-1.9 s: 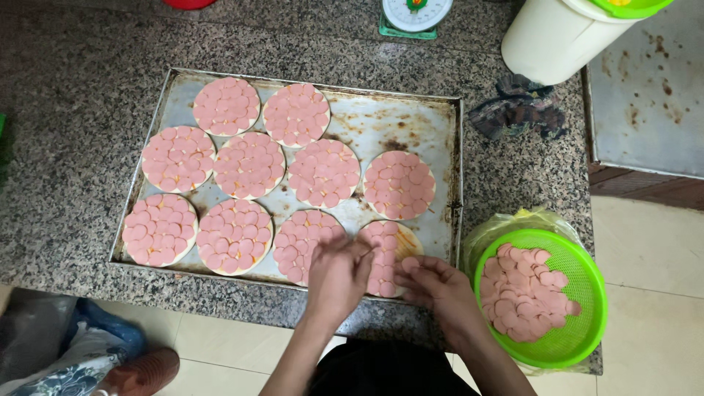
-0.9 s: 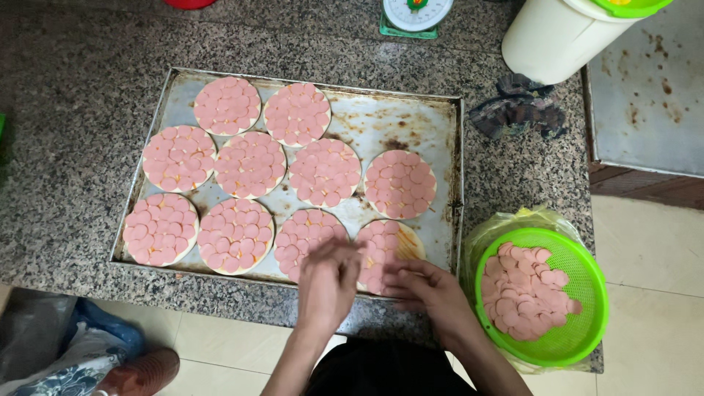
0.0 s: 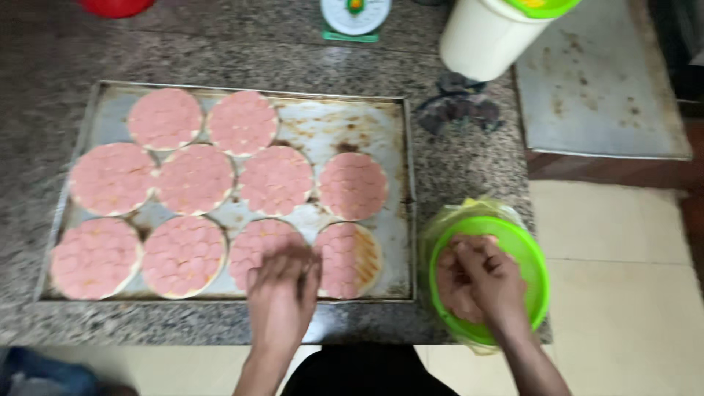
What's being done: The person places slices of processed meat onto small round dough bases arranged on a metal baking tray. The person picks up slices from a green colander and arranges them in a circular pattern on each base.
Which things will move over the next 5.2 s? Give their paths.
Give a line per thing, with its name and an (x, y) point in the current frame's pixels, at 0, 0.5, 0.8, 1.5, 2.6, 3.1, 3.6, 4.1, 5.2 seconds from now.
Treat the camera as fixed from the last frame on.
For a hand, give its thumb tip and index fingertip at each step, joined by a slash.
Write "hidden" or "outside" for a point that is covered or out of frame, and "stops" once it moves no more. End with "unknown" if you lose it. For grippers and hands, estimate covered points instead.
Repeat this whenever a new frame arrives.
small stack of pink meat slices: hidden hidden (490, 283) (459, 265) (383, 291) (384, 282) (386, 277) (389, 268) (385, 288)
left hand: (315, 265)/(312, 262) (334, 276)/(328, 266) (335, 279)/(331, 269) (418, 276)/(418, 262) (364, 230)/(355, 215) (365, 231)/(356, 218) (353, 232)/(355, 237) (381, 261)/(388, 248) (381, 239)/(376, 249)
right hand: (461, 249)/(453, 245) (473, 295)/(481, 273) (483, 291)/(482, 285) (465, 262)/(458, 262) (386, 279)/(382, 279) (382, 277)/(373, 278) (391, 273)/(377, 265) (395, 260)/(382, 254) (383, 281)/(378, 280)

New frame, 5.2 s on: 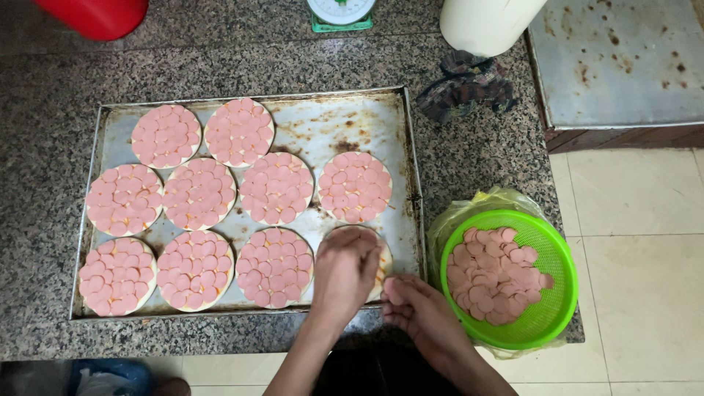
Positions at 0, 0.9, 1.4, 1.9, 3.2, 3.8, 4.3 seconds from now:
small stack of pink meat slices: (393, 291) (392, 281) (397, 292) (394, 298) (392, 308) stops
left hand: (382, 244)/(378, 255) (374, 247)/(374, 253) (359, 258)/(365, 251) (380, 257)/(374, 251) (379, 306)/(377, 302) (378, 276)/(372, 277) (377, 272)/(367, 274)
right hand: (391, 285)/(385, 284) (392, 282)/(386, 276) (392, 288)/(385, 285) (392, 299)/(386, 288) (388, 294)/(384, 294) (399, 299)/(390, 304) (398, 297)/(389, 298)

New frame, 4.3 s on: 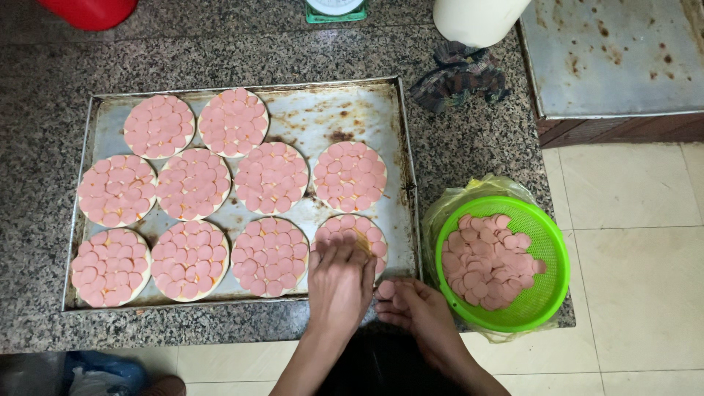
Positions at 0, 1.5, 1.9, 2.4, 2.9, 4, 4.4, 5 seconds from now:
small stack of pink meat slices: (388, 291) (397, 287) (391, 285) (390, 274) (396, 276) (387, 277) (387, 274) (383, 279)
left hand: (374, 258)/(364, 261) (370, 271)/(364, 270) (381, 272)/(375, 274) (342, 239)/(338, 255) (359, 236)/(354, 231) (364, 248)/(357, 235) (379, 254)/(375, 252) (374, 282)/(373, 273)
right hand: (395, 284)/(386, 286) (399, 278)/(389, 278) (390, 274)/(378, 277) (387, 264)/(384, 270) (392, 266)/(389, 268) (387, 273)/(378, 270) (398, 268)/(382, 271) (385, 272)/(378, 277)

